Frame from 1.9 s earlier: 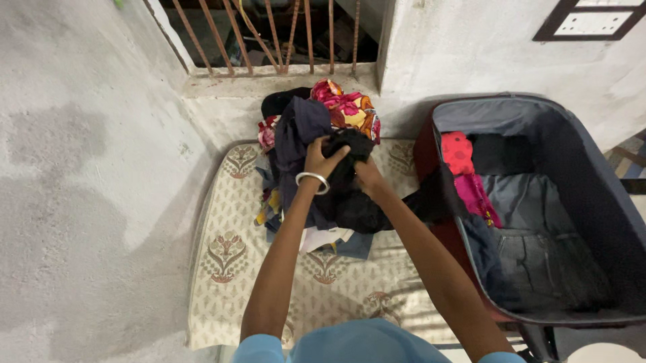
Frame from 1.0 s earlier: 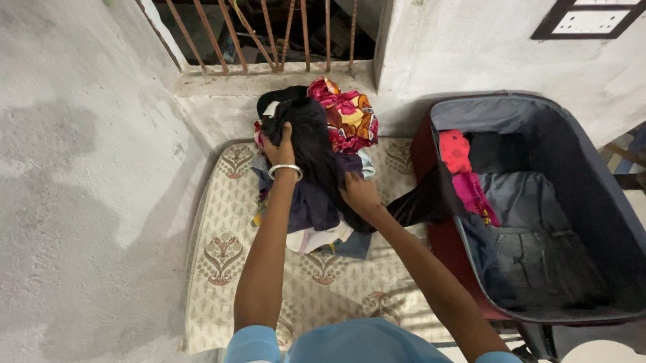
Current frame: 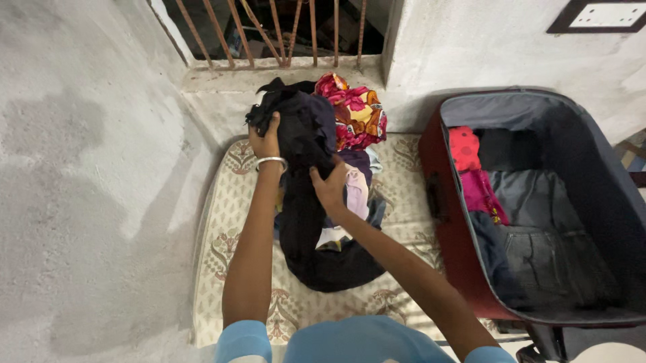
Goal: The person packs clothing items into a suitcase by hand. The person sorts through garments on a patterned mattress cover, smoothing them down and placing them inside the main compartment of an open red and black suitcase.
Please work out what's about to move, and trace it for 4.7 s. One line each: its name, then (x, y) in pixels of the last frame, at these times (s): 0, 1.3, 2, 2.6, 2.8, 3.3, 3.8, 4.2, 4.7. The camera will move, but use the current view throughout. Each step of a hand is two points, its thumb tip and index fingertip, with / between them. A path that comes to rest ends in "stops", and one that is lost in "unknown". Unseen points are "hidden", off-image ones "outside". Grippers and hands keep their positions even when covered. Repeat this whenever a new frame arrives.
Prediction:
black trousers: (303, 192) (314, 163) (313, 175) (334, 180) (330, 164) (337, 169) (340, 186) (365, 162) (351, 178)
left hand: (277, 113)/(264, 109) (293, 80)/(266, 69) (328, 107)/(311, 88) (329, 160)/(326, 152) (312, 138)/(316, 131) (335, 113)/(333, 99) (358, 131)/(347, 110) (376, 185)/(352, 125) (342, 142)/(345, 130)
right hand: (314, 168)/(334, 155) (367, 84)/(367, 88) (333, 114)/(334, 109) (396, 117)/(364, 106) (372, 140)/(343, 141) (357, 144)/(369, 149) (352, 152)/(358, 134) (390, 133)/(369, 127) (379, 143)/(384, 125)

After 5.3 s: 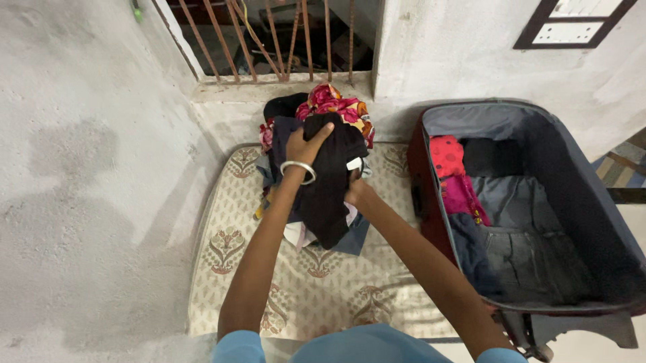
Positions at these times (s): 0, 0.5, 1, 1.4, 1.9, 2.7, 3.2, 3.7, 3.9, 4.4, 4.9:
black trousers: (328, 171) (335, 144) (319, 141) (321, 168) (323, 141) (302, 147) (294, 133) (302, 97) (302, 104) (300, 109) (300, 113)
left hand: (331, 128)/(318, 135) (336, 153)/(321, 132) (318, 143)/(300, 126) (325, 161)/(296, 117) (325, 143)/(308, 119) (305, 148)/(280, 131) (272, 125)/(261, 120) (288, 96)/(274, 91) (296, 100)/(294, 92) (298, 119)/(295, 108) (298, 121)/(295, 109)
right hand: (355, 160)/(329, 162) (351, 146)/(340, 143) (339, 148)/(344, 132) (327, 170)/(335, 130) (336, 149)/(336, 140) (327, 143)/(314, 142) (317, 121)/(311, 123) (315, 84)/(317, 88) (303, 99)/(313, 95) (302, 112)/(311, 101) (303, 115)/(311, 103)

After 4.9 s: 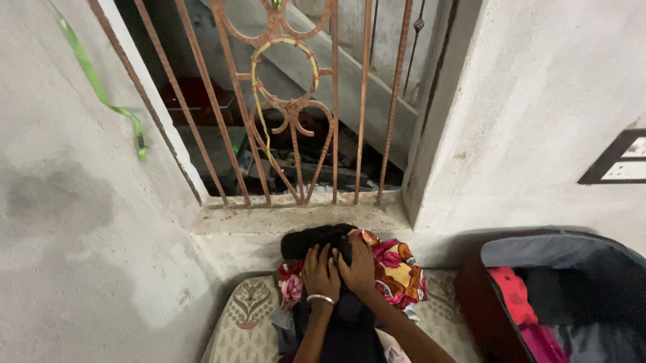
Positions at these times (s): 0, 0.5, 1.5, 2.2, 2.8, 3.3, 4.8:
black trousers: (333, 250) (332, 251) (342, 264) stops
left hand: (331, 260)/(326, 245) (331, 259)/(326, 243) (372, 319)/(374, 284) (478, 349)/(476, 314) outside outside outside
right hand: (338, 253)/(347, 237) (339, 263)/(351, 235) (377, 316)/(384, 280) (480, 348)/(495, 307) outside outside outside

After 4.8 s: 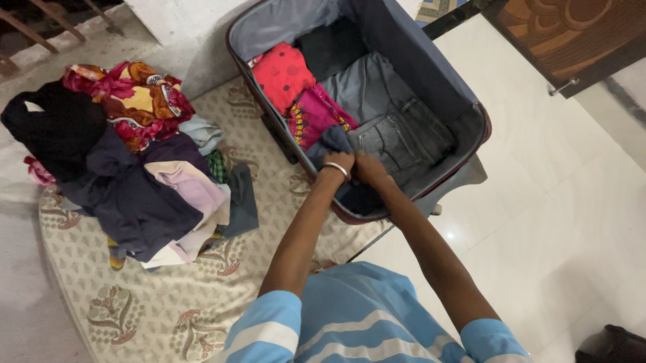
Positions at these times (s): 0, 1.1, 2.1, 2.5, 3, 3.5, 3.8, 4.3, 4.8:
blue-grey pants: (345, 173) (350, 174) (343, 105) (280, 113) (237, 136) (232, 131) (234, 132) (230, 141) (215, 146)
left hand: (347, 172)/(347, 159) (350, 154)/(349, 147) (324, 118)/(326, 102) (284, 123)/(269, 104) (226, 127)/(226, 124) (215, 128)/(208, 130) (240, 132)/(214, 113) (214, 124)/(219, 124) (240, 139)/(193, 121)
right hand: (352, 167)/(359, 158) (354, 175)/(354, 160) (347, 113)/(356, 95) (300, 109)/(304, 72) (252, 108)/(274, 77) (257, 95)/(251, 97) (239, 85)/(233, 87) (241, 96)/(236, 94) (231, 83)/(239, 76)

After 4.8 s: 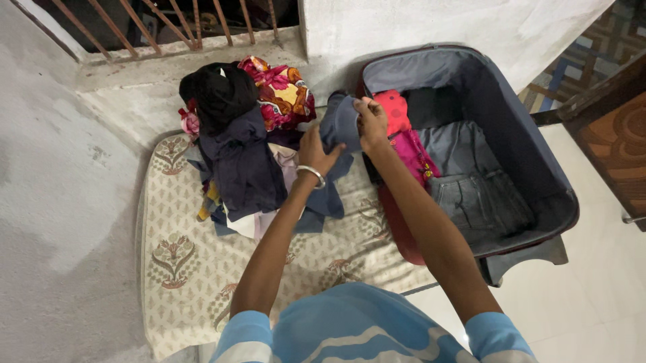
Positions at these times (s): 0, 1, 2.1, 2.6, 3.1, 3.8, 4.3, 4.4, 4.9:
blue-grey pants: (336, 141) (338, 127) (346, 141) (355, 103) (340, 98) (325, 112) (324, 122) (322, 127) (322, 130)
left hand: (346, 146)/(316, 121) (334, 98)/(325, 82) (355, 118)/(337, 97) (316, 65)/(311, 65) (294, 60)/(287, 67) (269, 80)/(261, 92) (316, 82)/(308, 78) (312, 83)/(305, 79) (332, 92)/(313, 80)
right hand: (357, 102)/(364, 100) (376, 95)/(366, 103) (366, 84)/(357, 85) (413, 71)/(405, 69) (394, 70)/(405, 73) (383, 78)/(387, 80) (326, 83)/(326, 80) (322, 86)/(320, 85) (350, 89)/(347, 79)

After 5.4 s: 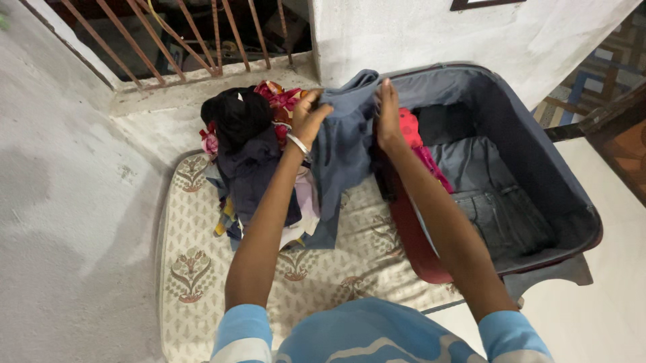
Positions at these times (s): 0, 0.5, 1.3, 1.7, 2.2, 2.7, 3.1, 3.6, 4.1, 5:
blue-grey pants: (343, 136) (330, 148) (333, 151) (333, 149) (330, 123) (336, 142) (326, 141) (250, 154) (251, 167) (255, 168)
left hand: (331, 107)/(331, 94) (311, 103)/(301, 102) (320, 97)/(307, 96) (340, 108)/(316, 100) (307, 91)/(295, 90) (306, 133)/(298, 134) (295, 140)/(305, 141) (220, 153)/(223, 151) (238, 163)/(216, 157) (240, 172)/(224, 163)
right hand: (389, 87)/(384, 84) (348, 118)/(351, 112) (329, 112)/(333, 103) (345, 112)/(346, 99) (346, 164)/(350, 146) (361, 128)/(346, 121) (348, 136)/(336, 130) (278, 161)/(293, 128) (258, 150)/(260, 130) (267, 162)/(271, 142)

